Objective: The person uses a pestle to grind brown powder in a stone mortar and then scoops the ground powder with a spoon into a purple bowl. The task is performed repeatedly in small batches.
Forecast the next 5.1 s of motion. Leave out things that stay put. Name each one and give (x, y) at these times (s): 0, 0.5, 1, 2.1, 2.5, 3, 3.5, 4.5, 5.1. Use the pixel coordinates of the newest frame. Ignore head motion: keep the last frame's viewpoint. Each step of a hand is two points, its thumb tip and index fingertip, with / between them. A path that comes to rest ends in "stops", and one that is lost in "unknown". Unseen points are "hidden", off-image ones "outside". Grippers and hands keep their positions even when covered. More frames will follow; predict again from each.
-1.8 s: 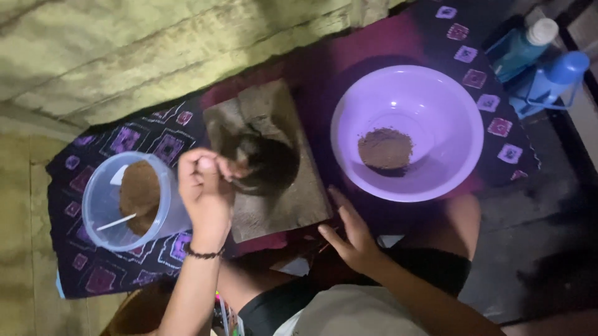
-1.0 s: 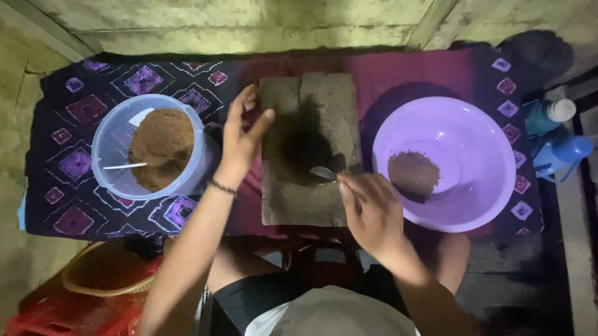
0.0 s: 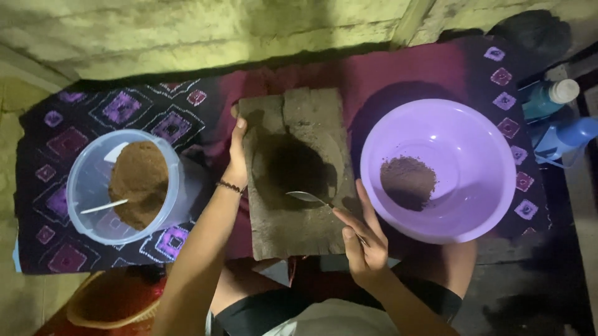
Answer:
rectangular stone mortar: (297, 174) (316, 170) (321, 171) (324, 171) (321, 169) (325, 169) (324, 170) (322, 172) (319, 171)
metal spoon: (323, 203) (349, 200) (355, 201) (347, 155) hidden hidden hidden (352, 181) (424, 158)
left hand: (240, 119)/(267, 111) (289, 123)/(272, 92) (299, 141)/(285, 92) (300, 142)/(287, 90) (296, 141)/(280, 88) (300, 140)/(285, 86) (299, 140)/(285, 87) (303, 141)/(290, 87) (302, 145)/(291, 90)
right hand: (348, 228)/(338, 209) (367, 224)/(362, 204) (372, 223)/(367, 209) (371, 154)/(373, 166) (357, 151)/(349, 155) (351, 154)/(353, 155) (368, 174)/(367, 185) (375, 177)/(372, 179) (457, 159)/(457, 158)

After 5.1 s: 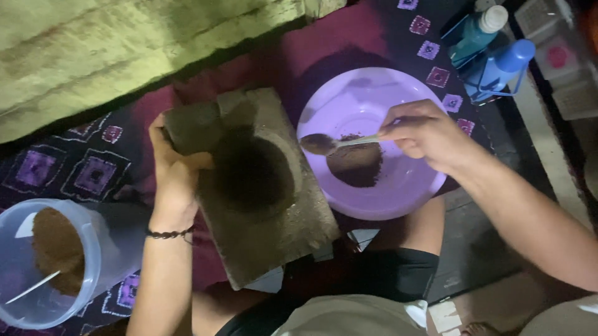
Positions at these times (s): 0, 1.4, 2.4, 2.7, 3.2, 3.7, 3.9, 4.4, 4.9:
metal spoon: (349, 143) (274, 157) (278, 182) (279, 189) (278, 196) (282, 196) (280, 192) (288, 182) (368, 140)
right hand: (381, 135)/(381, 134) (295, 160)/(295, 166) (294, 180)/(305, 189) (293, 183)/(303, 191) (298, 185)/(309, 192) (303, 180)/(308, 185) (306, 176)/(308, 181) (318, 165)/(314, 169) (402, 136)/(403, 139)

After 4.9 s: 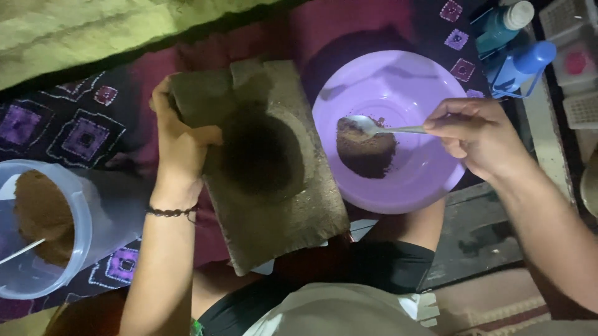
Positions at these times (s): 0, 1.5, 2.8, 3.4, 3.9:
rectangular stone mortar: (259, 164) (257, 158) stops
metal spoon: (391, 130) hidden hidden (283, 179) (284, 181)
right hand: (428, 128)/(429, 132) (308, 139)/(306, 152) (305, 177)/(313, 179) (301, 179)/(309, 189) (311, 177)/(318, 186)

